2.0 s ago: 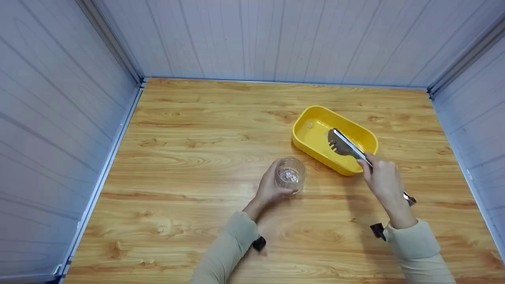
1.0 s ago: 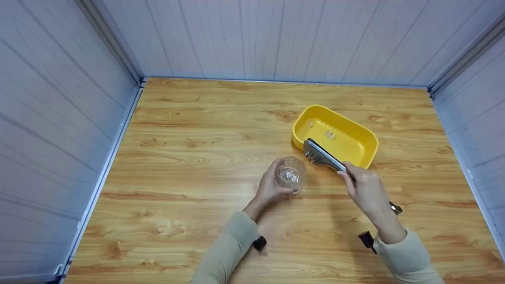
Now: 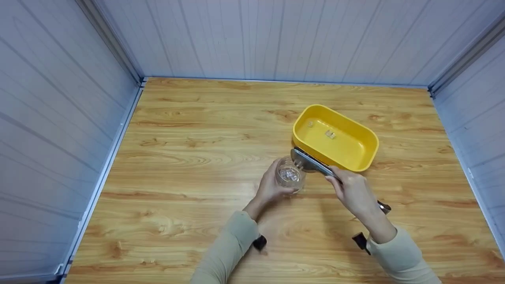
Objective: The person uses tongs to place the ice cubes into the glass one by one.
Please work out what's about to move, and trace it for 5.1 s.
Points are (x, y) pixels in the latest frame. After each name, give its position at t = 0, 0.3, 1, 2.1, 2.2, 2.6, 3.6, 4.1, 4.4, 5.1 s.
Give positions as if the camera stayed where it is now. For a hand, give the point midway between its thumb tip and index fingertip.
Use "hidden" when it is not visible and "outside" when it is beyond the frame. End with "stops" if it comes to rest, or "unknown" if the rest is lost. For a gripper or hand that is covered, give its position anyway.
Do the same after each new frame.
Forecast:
metal tongs: (322, 169) (321, 169) (331, 163) (353, 151) (354, 151) (357, 148) (353, 143) (352, 141) stops
right hand: (325, 171) (325, 172) (334, 166) (357, 153) (358, 151) (359, 149) (356, 145) (354, 144) stops

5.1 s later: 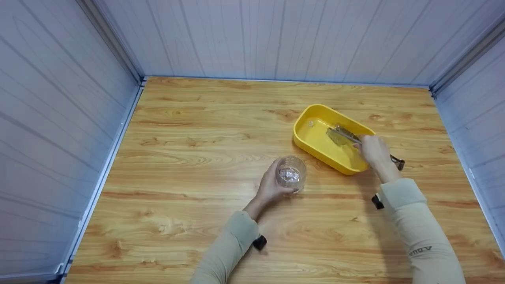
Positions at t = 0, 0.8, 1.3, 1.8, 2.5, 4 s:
right hand: (354, 142) (354, 144) (355, 147) (355, 148) (354, 148) (360, 152)

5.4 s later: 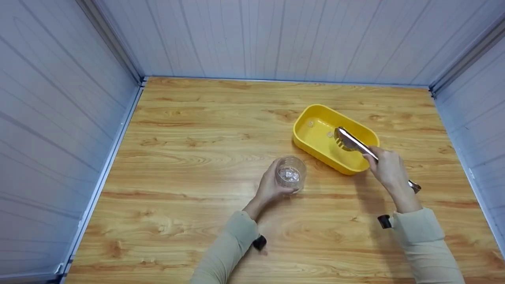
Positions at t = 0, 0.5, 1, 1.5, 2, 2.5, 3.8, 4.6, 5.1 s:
metal tongs: (362, 149) (356, 151) (348, 157) (338, 163) (328, 170) (323, 173) (326, 170) (338, 162) (346, 155)
clear ice cube: hidden hidden hidden (309, 158) (300, 165) (296, 169) hidden hidden hidden
right hand: (363, 151) (358, 154) (350, 160) (340, 166) (329, 173) (324, 175) (329, 172) (340, 163) (348, 157)

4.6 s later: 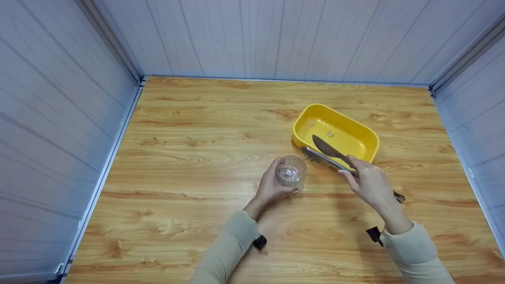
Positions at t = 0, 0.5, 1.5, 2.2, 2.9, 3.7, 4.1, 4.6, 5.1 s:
metal tongs: (338, 162) (346, 154) (352, 144) (349, 140) stops
right hand: (341, 163) (348, 156) (355, 145) (350, 141) (348, 141) (347, 141) stops

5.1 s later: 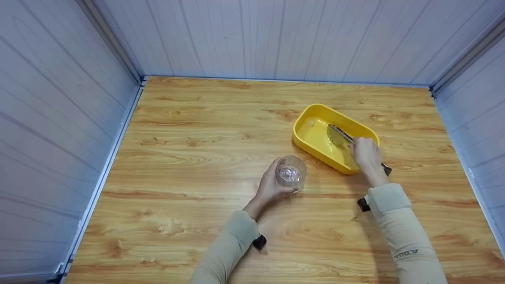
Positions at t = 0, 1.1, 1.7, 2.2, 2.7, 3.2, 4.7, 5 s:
metal tongs: (347, 139) (351, 140) (349, 142) (343, 149) (332, 160) (324, 169) (333, 160) (338, 154)
clear ice cube: hidden hidden hidden hidden (304, 153) (297, 163) hidden hidden
right hand: (348, 145) (350, 143) (348, 145) (342, 152) (333, 162) (326, 171) (335, 161) (339, 154)

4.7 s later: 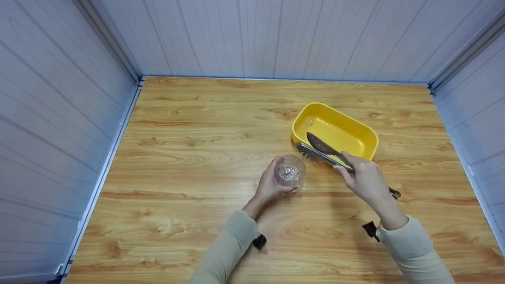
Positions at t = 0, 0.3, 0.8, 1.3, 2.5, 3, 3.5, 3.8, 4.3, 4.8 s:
metal tongs: (332, 159) (337, 152) (341, 143) (340, 137) (334, 128) (331, 124) (329, 122) stops
right hand: (334, 159) (338, 153) (343, 142) (342, 138) (335, 130) (332, 129) (330, 126) stops

